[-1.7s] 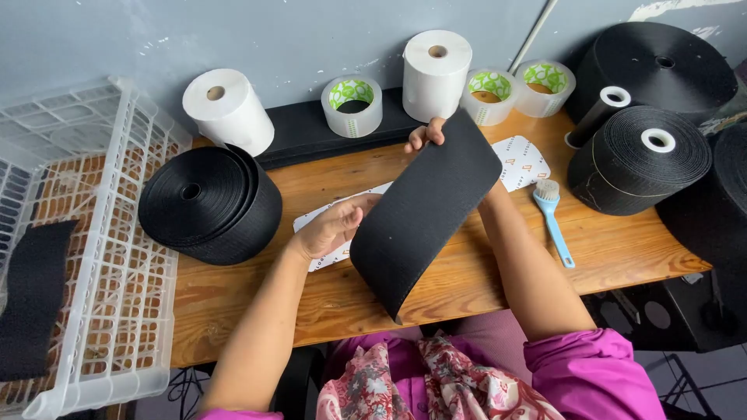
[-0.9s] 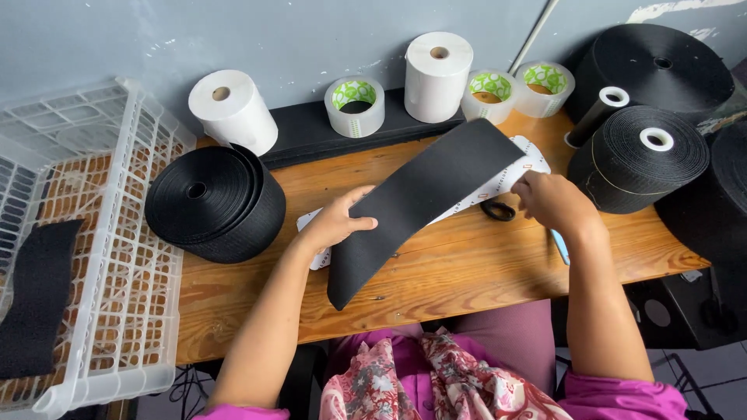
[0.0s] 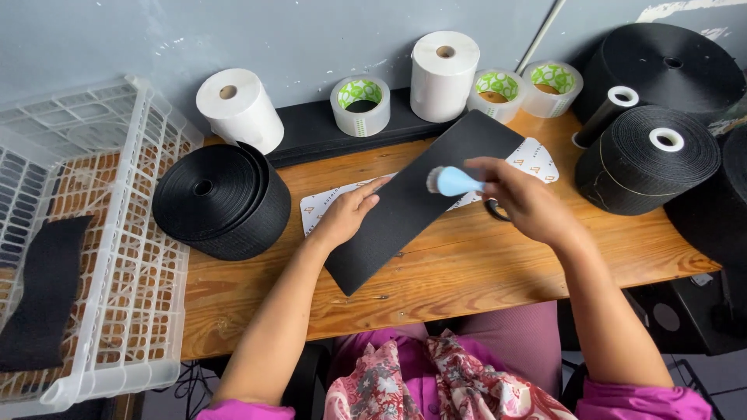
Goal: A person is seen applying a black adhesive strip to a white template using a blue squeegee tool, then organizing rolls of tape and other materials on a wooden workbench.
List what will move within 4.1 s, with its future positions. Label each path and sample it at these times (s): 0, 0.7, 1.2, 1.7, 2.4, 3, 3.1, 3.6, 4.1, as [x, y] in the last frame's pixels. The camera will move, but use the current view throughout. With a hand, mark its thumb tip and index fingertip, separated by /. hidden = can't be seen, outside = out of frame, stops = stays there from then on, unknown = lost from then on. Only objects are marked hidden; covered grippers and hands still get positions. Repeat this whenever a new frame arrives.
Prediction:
black hook-and-loop strip: [420, 198] [427, 192] [430, 200] [429, 180] [431, 181] [440, 191] [437, 196] [440, 190] [420, 209]
light blue brush: [474, 184] [412, 204] [427, 176] [416, 223] [402, 218] [388, 228] [386, 251] [392, 233] [425, 190]
left hand: [376, 195]/[388, 173] [378, 188]/[388, 186] [381, 186]/[391, 185] [382, 186]/[391, 184] [386, 188]/[398, 186] [394, 197]/[405, 197] [393, 196]/[404, 194] [395, 202]/[407, 197] [377, 193]/[388, 186]
right hand: [488, 184]/[473, 167] [401, 210]/[408, 199] [419, 179]/[424, 170] [400, 226]/[405, 217] [396, 222]/[401, 210] [385, 233]/[392, 222] [376, 266]/[388, 255] [385, 250]/[386, 230] [411, 196]/[423, 182]

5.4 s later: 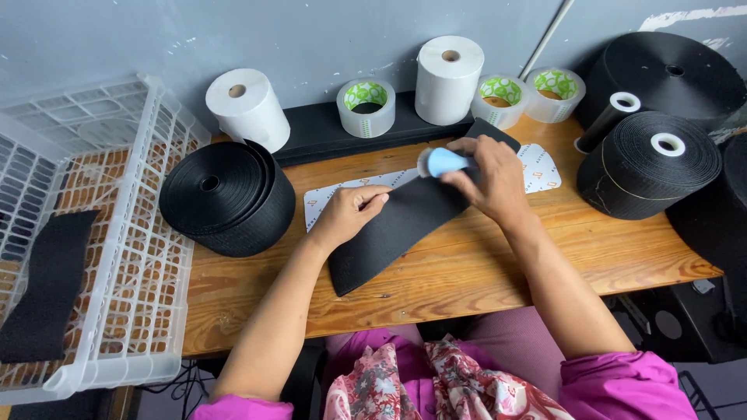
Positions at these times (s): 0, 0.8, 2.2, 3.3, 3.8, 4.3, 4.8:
black hook-and-loop strip: [427, 205] [478, 174] [491, 177] [483, 159] [478, 163] [478, 156] [482, 159]
light blue brush: [461, 163] [500, 141] [406, 185] [419, 184] [404, 213] [410, 183] [415, 179]
left hand: [382, 196]/[395, 188] [392, 200]/[392, 182] [400, 204]/[405, 175] [372, 169]/[393, 153] [367, 169]/[387, 150] [361, 168]/[390, 153] [370, 167]/[399, 156]
right hand: [437, 176]/[457, 154] [483, 153]/[499, 140] [398, 194]/[391, 180] [412, 187]/[412, 177] [391, 223]/[394, 211] [400, 194]/[401, 175] [406, 191]/[410, 170]

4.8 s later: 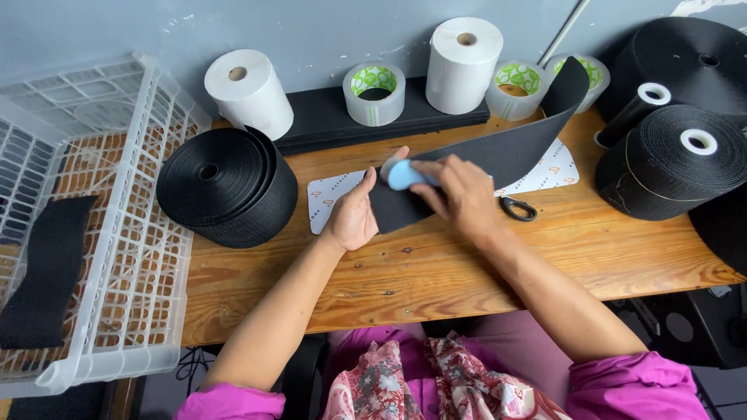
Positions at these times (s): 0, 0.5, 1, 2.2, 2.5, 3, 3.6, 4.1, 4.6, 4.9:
black hook-and-loop strip: [495, 156] [483, 158] [481, 157] [468, 177] [472, 172] [459, 172] [445, 176] [439, 197] [437, 182] [446, 197]
light blue brush: [423, 176] [402, 247] [402, 237] [461, 174] [450, 181] [419, 215] [434, 185] [453, 167] [425, 200] [492, 150]
left hand: [374, 162]/[406, 150] [368, 164]/[390, 143] [363, 162]/[387, 139] [361, 176]/[380, 159] [404, 192]/[394, 189] [383, 175]/[392, 171] [380, 174]/[389, 170] [381, 177]/[389, 173] [379, 179]/[387, 175] [377, 182]/[386, 178]
right hand: [412, 188]/[417, 166] [384, 263]/[385, 248] [389, 250]/[391, 237] [459, 165]/[458, 167] [438, 173]/[435, 165] [403, 229]/[401, 216] [419, 200]/[420, 182] [438, 179]/[438, 156] [410, 211]/[407, 198] [459, 159]/[485, 112]

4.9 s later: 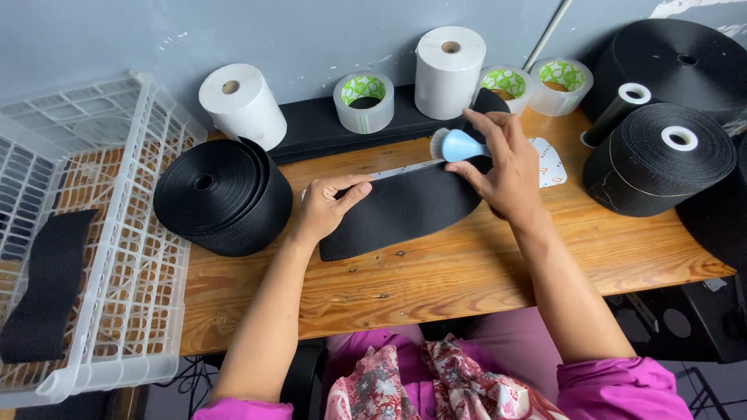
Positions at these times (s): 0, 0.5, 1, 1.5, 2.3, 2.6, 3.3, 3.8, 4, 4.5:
black hook-and-loop strip: [434, 196] [425, 187] [425, 190] [419, 174] [414, 183] [409, 189] [400, 185] [396, 180] [398, 180] [404, 183]
light blue brush: [476, 148] [449, 150] [448, 160] [438, 183] [414, 208] [444, 159] [440, 168] [440, 164] [440, 165] [448, 160]
left hand: [366, 183]/[375, 180] [381, 183]/[381, 164] [388, 164]/[393, 156] [384, 161]/[391, 156] [384, 166]/[394, 160] [379, 163]/[387, 157] [382, 165]/[389, 159] [379, 162]/[384, 156] [380, 162]/[384, 152] [384, 166]/[388, 159]
right hand: [445, 159]/[468, 112] [435, 161]/[445, 140] [436, 164]/[440, 139] [424, 190]/[428, 174] [398, 221]/[402, 209] [434, 167]/[437, 149] [431, 179]/[431, 163] [434, 172]/[435, 157] [434, 173]/[435, 157] [442, 169]/[444, 152]

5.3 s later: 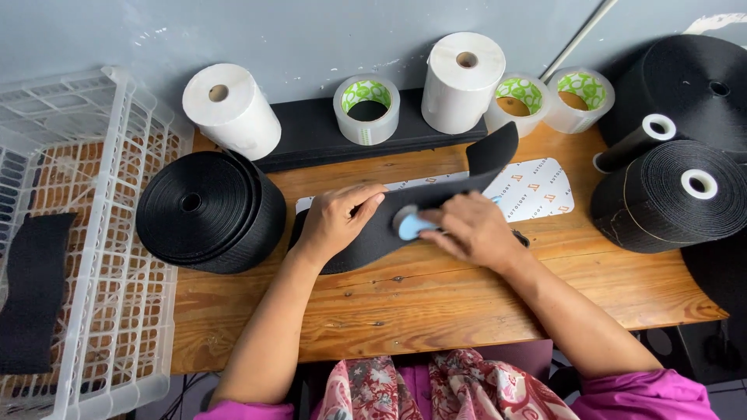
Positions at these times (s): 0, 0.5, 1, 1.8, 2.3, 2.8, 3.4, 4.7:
black hook-and-loop strip: [403, 210] [410, 214] [400, 216] [397, 221] [403, 212] [394, 222] [403, 222] [404, 219]
light blue brush: [430, 220] [421, 244] [445, 216] [437, 220] [430, 233] [435, 229] [417, 261] [498, 200]
right hand: [420, 233]/[424, 219] [409, 261]/[409, 245] [439, 231]/[439, 211] [431, 230]/[431, 212] [417, 243]/[420, 229] [428, 239]/[428, 220] [405, 277]/[407, 266] [459, 187]/[458, 182]

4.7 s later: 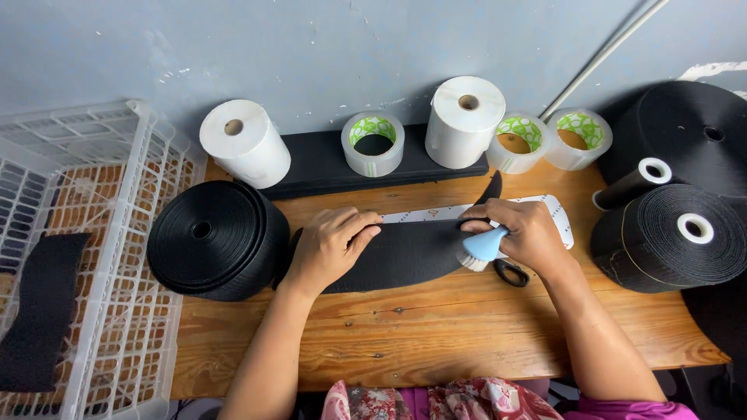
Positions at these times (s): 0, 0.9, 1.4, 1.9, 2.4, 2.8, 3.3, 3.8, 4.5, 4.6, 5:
black hook-and-loop strip: [406, 252] [414, 244] [414, 237] [413, 243] [406, 242] [407, 244] [404, 253] [406, 246] [408, 245] [410, 243] [408, 250]
light blue brush: [497, 237] [480, 224] [507, 225] [504, 188] [476, 194] [463, 191] [451, 214] [463, 189] [455, 189] [461, 180] [450, 188]
left hand: [379, 226]/[381, 219] [408, 225]/[402, 205] [413, 219]/[421, 203] [414, 223]/[420, 210] [406, 217]/[414, 202] [408, 220]/[414, 201] [410, 223]/[418, 205] [408, 221]/[417, 204] [408, 218]/[418, 203] [408, 218]/[418, 200] [409, 225]/[419, 208]
right hand: [460, 223]/[459, 218] [453, 205]/[456, 203] [484, 230]/[477, 177] [509, 204]/[493, 168] [466, 202]/[466, 176] [458, 201]/[465, 190] [443, 222]/[459, 213] [459, 196]/[479, 193] [439, 204]/[446, 191] [447, 190]/[449, 178] [437, 199]/[440, 187]

